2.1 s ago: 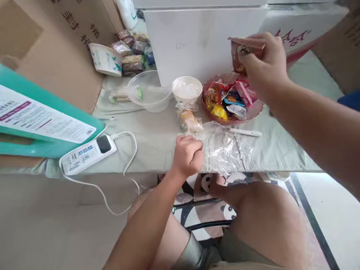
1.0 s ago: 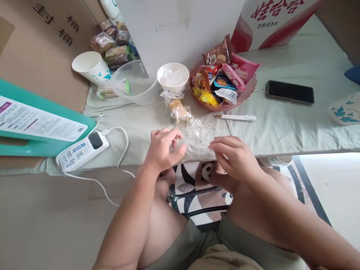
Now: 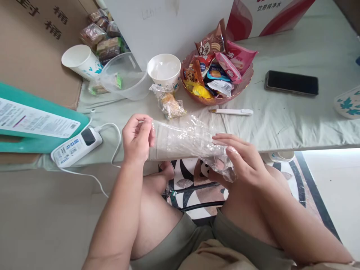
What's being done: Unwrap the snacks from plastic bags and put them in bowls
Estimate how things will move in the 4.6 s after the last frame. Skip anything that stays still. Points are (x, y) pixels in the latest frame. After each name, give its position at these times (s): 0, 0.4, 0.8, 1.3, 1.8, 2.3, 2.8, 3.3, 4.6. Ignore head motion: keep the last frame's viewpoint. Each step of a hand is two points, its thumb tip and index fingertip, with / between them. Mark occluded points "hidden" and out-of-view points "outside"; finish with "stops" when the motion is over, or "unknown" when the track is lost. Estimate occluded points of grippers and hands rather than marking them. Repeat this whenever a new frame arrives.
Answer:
clear plastic bag: (191, 143) (200, 144) (209, 138) (197, 142) (184, 106) (210, 153) (202, 143) (203, 140) (203, 139)
left hand: (153, 117)/(150, 124) (157, 122)/(154, 132) (174, 140)/(170, 142) (156, 123)/(153, 129) (131, 113)/(136, 125) (127, 167)/(129, 171) (156, 144)/(165, 155) (169, 131)/(170, 130) (174, 142)/(174, 145)
right hand: (224, 148)/(212, 147) (244, 126)/(241, 130) (245, 126)/(247, 120) (232, 127)/(234, 134) (231, 103)/(231, 116) (254, 147)/(243, 144) (239, 144)/(239, 158) (237, 141)/(239, 155) (237, 138)/(242, 150)

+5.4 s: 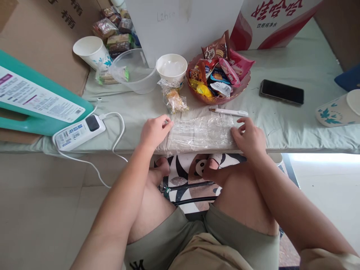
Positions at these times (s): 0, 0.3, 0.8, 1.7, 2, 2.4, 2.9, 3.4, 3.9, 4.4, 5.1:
clear plastic bag: (201, 132) (207, 134) (207, 138) (188, 139) (193, 137) (199, 128) (199, 125) (195, 136) (190, 129) (193, 133) (161, 59)
left hand: (171, 123)/(170, 124) (196, 145)/(194, 134) (194, 142)/(201, 131) (176, 122)/(194, 117) (183, 127)/(200, 120) (194, 126)/(192, 127) (177, 120)/(175, 119) (186, 125)/(184, 120) (184, 125)/(177, 109) (198, 135)/(199, 130) (175, 109)/(176, 114)
right hand: (233, 128)/(236, 123) (225, 139)/(228, 129) (219, 151)/(222, 155) (200, 126)/(208, 113) (202, 123)/(206, 126) (207, 119)/(212, 120) (213, 121)/(211, 120) (206, 137)/(201, 144) (194, 140)/(194, 137) (197, 135)/(194, 136) (174, 65)/(171, 64)

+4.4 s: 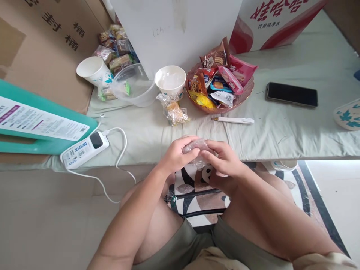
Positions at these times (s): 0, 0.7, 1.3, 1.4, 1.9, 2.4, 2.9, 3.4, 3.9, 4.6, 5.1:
clear plastic bag: (196, 149) (159, 73) (165, 76) (166, 76) (171, 78) stops
clear plastic snack wrapper bag: (174, 111) (174, 111) (174, 111) (174, 111) (174, 111) (178, 121) (183, 122) (173, 116) (184, 120) (192, 124) (179, 115)
white utility knife: (233, 120) (233, 120) (233, 120) (233, 120) (233, 120) (233, 120) (233, 120) (220, 131) (201, 143) (200, 142) (194, 147)
left hand: (201, 150)/(202, 144) (176, 126)/(177, 130) (174, 126)/(175, 133) (174, 126)/(174, 133) (163, 120)/(155, 139) (159, 118)/(154, 132) (181, 129)/(174, 115) (173, 122)/(171, 120) (190, 131)/(176, 117) (192, 134)/(187, 121) (180, 126)/(168, 114)
right hand: (200, 151)/(197, 151) (173, 78)/(169, 77) unknown

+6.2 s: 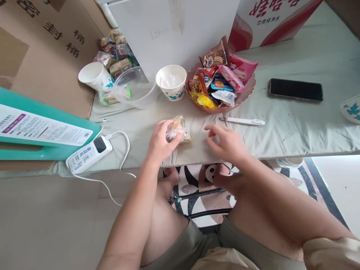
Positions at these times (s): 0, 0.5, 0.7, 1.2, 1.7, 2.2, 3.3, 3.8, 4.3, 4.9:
clear plastic snack wrapper bag: (178, 130) (187, 136) (189, 133) (202, 133) (189, 138) (169, 147) (169, 134) (173, 136) (177, 137) (178, 136)
blue biscuit packet: hidden hidden hidden hidden hidden (195, 140) (243, 111) (251, 76) (246, 92) (243, 96)
yellow snack packet: hidden (197, 136) (198, 134) (201, 130) (193, 134) (191, 155) (221, 129) (257, 68) (246, 81) hidden
left hand: (180, 135)/(174, 123) (174, 135)/(172, 129) (167, 130)/(163, 131) (192, 149)/(188, 139) (166, 126)/(164, 136) (138, 123)/(146, 128) (133, 119)/(135, 123) (137, 116)/(138, 122) (141, 116)/(141, 121) (142, 115)/(143, 121)
right hand: (207, 138)/(203, 130) (210, 141)/(199, 132) (220, 133)/(215, 136) (232, 129)/(226, 128) (198, 140)/(204, 131) (199, 134)/(191, 136) (233, 123)/(235, 106) (259, 84)/(244, 65) (259, 70)/(255, 74) unknown

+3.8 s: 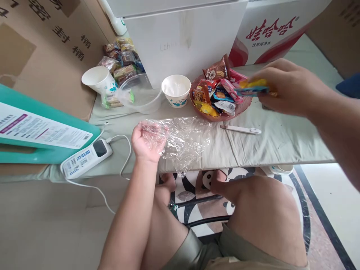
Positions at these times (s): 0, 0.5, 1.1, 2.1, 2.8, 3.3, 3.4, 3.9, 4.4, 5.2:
clear plastic snack wrapper bag: (177, 141) (181, 143) (183, 142) (191, 152) (204, 151) (204, 149) (204, 148) (193, 141) (196, 135) (204, 129)
blue biscuit packet: (252, 91) (246, 104) (244, 107) stops
yellow snack packet: (256, 84) (246, 94) hidden (220, 86) stops
left hand: (143, 121)/(145, 126) (147, 121)/(148, 126) (149, 120)/(150, 126) (165, 130)/(162, 134) (171, 139)/(168, 133) (183, 139)/(175, 124) (184, 139)/(178, 124) (173, 131)/(164, 119) (168, 125)/(162, 126) (167, 132)/(162, 136)
right hand: (258, 97)/(245, 80) (257, 85)/(253, 88) unknown

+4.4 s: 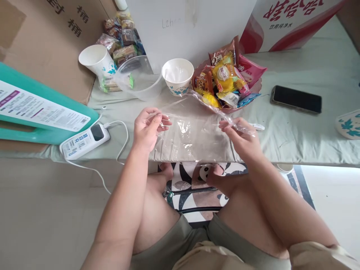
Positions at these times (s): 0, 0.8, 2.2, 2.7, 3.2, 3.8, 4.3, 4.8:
clear plastic snack wrapper bag: (194, 126) (202, 121) (195, 147) (198, 138) (191, 129) (193, 138) (195, 139) (193, 137)
left hand: (165, 113)/(159, 114) (163, 121)/(157, 125) (160, 140)/(167, 120) (162, 112)/(181, 112) (193, 139)/(195, 132) (185, 138)/(188, 129) (177, 137)/(187, 137) (184, 137)/(182, 118)
right hand: (223, 128)/(227, 129) (242, 120)/(244, 125) (234, 128)/(234, 124) (203, 139)/(207, 141) (200, 138)/(211, 143) (202, 137)/(198, 130) (211, 130)/(210, 125) (207, 131)/(212, 112)

